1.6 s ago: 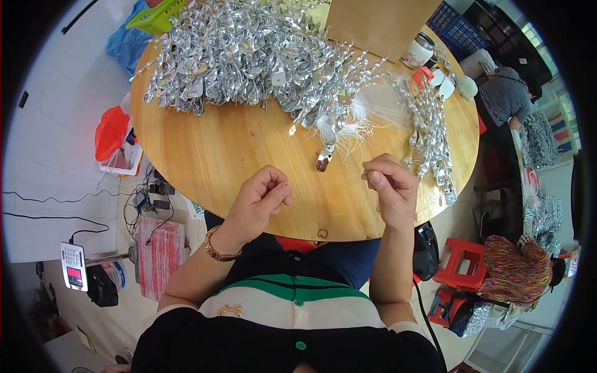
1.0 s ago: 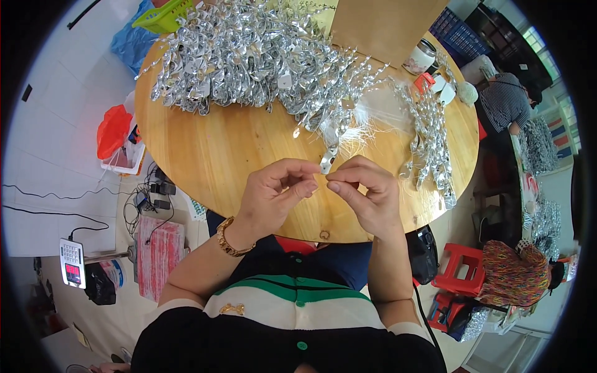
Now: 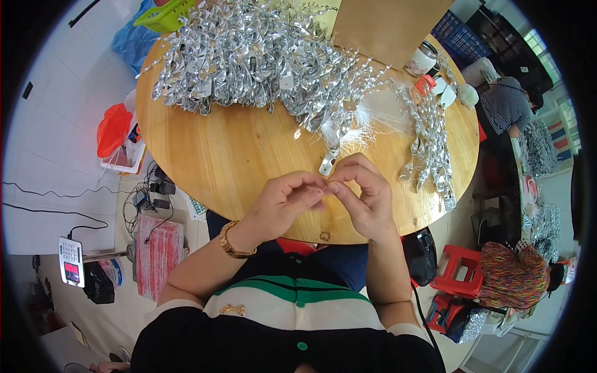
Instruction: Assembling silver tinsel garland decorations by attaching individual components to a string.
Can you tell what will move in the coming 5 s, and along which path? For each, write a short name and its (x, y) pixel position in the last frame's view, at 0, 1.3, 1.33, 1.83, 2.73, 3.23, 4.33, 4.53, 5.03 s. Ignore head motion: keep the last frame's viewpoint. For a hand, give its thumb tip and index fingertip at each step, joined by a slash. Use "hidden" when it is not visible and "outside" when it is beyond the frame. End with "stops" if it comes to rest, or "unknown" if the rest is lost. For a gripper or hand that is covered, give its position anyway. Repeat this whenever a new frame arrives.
twisted silver ornament: hidden (239, 260) (239, 262) (241, 264) (447, 135) hidden hidden hidden hidden
twisted silver ornament: (330, 159) (330, 159) (330, 159) (330, 159) (330, 159) (330, 159) (238, 226) (281, 179) (305, 186)
left hand: (319, 190)/(324, 180) (309, 200)/(311, 197) (309, 197)/(312, 194) (306, 194)/(310, 192) (303, 213)/(307, 206) (303, 205)/(304, 199) (253, 227)/(252, 214) (287, 187)/(295, 177) (309, 194)/(315, 178)
right hand: (330, 187)/(331, 185) (334, 181)/(327, 173) (333, 184)/(325, 174) (340, 182)/(340, 179) (460, 155)/(466, 150) (363, 146)/(365, 147) (364, 152)/(366, 147) (362, 154)/(364, 152) (358, 177)/(361, 177)

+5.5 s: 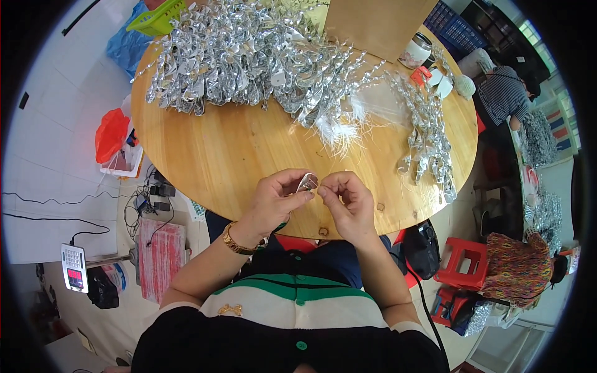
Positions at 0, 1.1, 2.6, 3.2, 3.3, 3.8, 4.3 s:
twisted silver ornament: (304, 186) (301, 200) hidden hidden hidden hidden hidden
left hand: (309, 196)/(313, 176) (301, 185)/(310, 183) (282, 178)/(285, 180) (307, 187)/(304, 169) (307, 187)/(304, 169) (309, 189)/(313, 184) (297, 186)/(305, 181)
right hand: (321, 192)/(324, 187) (319, 195)/(315, 182) (358, 176)/(358, 171) (322, 190)/(320, 182) (322, 191)/(320, 182) (327, 177)/(325, 178) (320, 182)/(317, 182)

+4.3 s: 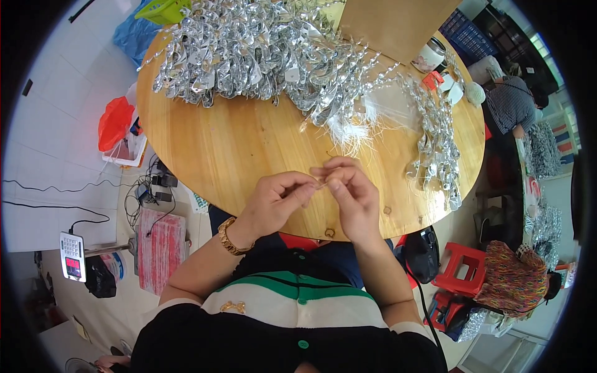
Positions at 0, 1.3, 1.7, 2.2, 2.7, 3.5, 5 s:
twisted silver ornament: hidden (251, 245) (343, 185) (465, 151) (457, 157) hidden hidden
twisted silver ornament: hidden hidden hidden hidden hidden (402, 105) (312, 191)
thin white string: (322, 184) (344, 173) hidden hidden hidden hidden hidden
left hand: (306, 185)/(315, 181) (310, 194)/(312, 191) (331, 214)/(338, 200) (316, 214)/(320, 202) unknown
right hand: (331, 183)/(328, 183) (371, 164)/(370, 166) (337, 194)/(332, 188) (463, 148)/(477, 152) (392, 114)/(400, 108) (434, 138)/(439, 129) (362, 179)/(363, 175)

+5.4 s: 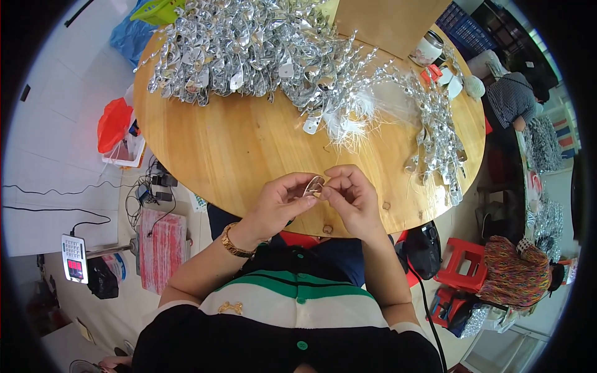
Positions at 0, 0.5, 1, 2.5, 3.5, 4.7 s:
twisted silver ornament: (312, 189) (307, 195) (306, 201) (264, 204) (250, 243) (253, 239)
thin white string: (324, 185) (317, 192) (314, 194) (337, 175) (331, 175) (330, 172)
left hand: (312, 199)/(319, 180) (312, 198)/(317, 184) (309, 190)/(313, 188) (274, 170)/(274, 172) (323, 177)/(324, 154) (323, 187)/(330, 174)
right hand: (327, 191)/(328, 175) (323, 192)/(320, 183) (319, 196)/(316, 185) (394, 182)/(398, 173) (335, 189)/(338, 178) (346, 164)/(340, 163)

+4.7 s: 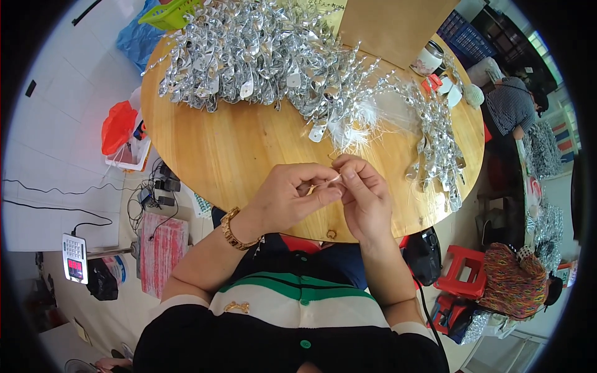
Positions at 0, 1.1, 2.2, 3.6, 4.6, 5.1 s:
twisted silver ornament: (259, 242) (275, 224) (460, 155) hidden hidden hidden
twisted silver ornament: hidden hidden hidden hidden (251, 101) (312, 186)
thin white string: (334, 178) (347, 171) (487, 161) hidden hidden hidden
left hand: (327, 192)/(333, 180) (328, 182)/(328, 181) (302, 190)/(303, 185) unknown
right hand: (350, 171)/(343, 170) (369, 165)/(368, 165) (472, 156)/(482, 155) (354, 112)/(359, 126) (305, 214)/(305, 209) (356, 164)/(356, 162)

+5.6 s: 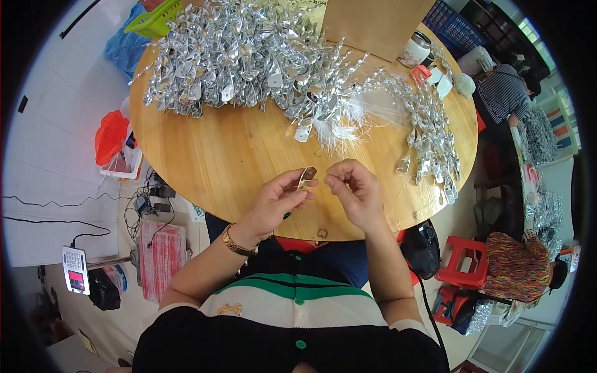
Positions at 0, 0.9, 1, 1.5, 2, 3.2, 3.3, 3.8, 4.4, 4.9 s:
twisted silver ornament: (304, 181) (306, 190) (306, 191) (308, 191) (308, 187) (308, 208) (307, 211) (289, 210) (267, 210) (262, 209)
thin white string: (326, 180) (314, 182) (314, 184) (316, 184) (319, 183) (320, 196) (320, 196) (310, 178) (310, 185) (321, 178)
left hand: (303, 191)/(310, 171) (306, 203)/(311, 178) (307, 204)/(311, 180) (307, 203)/(311, 181) (307, 200)/(313, 182) (311, 195)/(316, 191) (312, 195)/(315, 192) (254, 169)/(256, 169) (274, 178)/(274, 181) (265, 171)/(266, 176)
right hand: (330, 180)/(330, 171) (320, 186)/(316, 174) (320, 187)/(316, 175) (321, 188)/(318, 175) (322, 186)/(320, 170) (324, 198)/(321, 188) (324, 199)/(321, 189) (340, 186)/(338, 181) (341, 183)/(341, 181) (364, 179)/(365, 178)

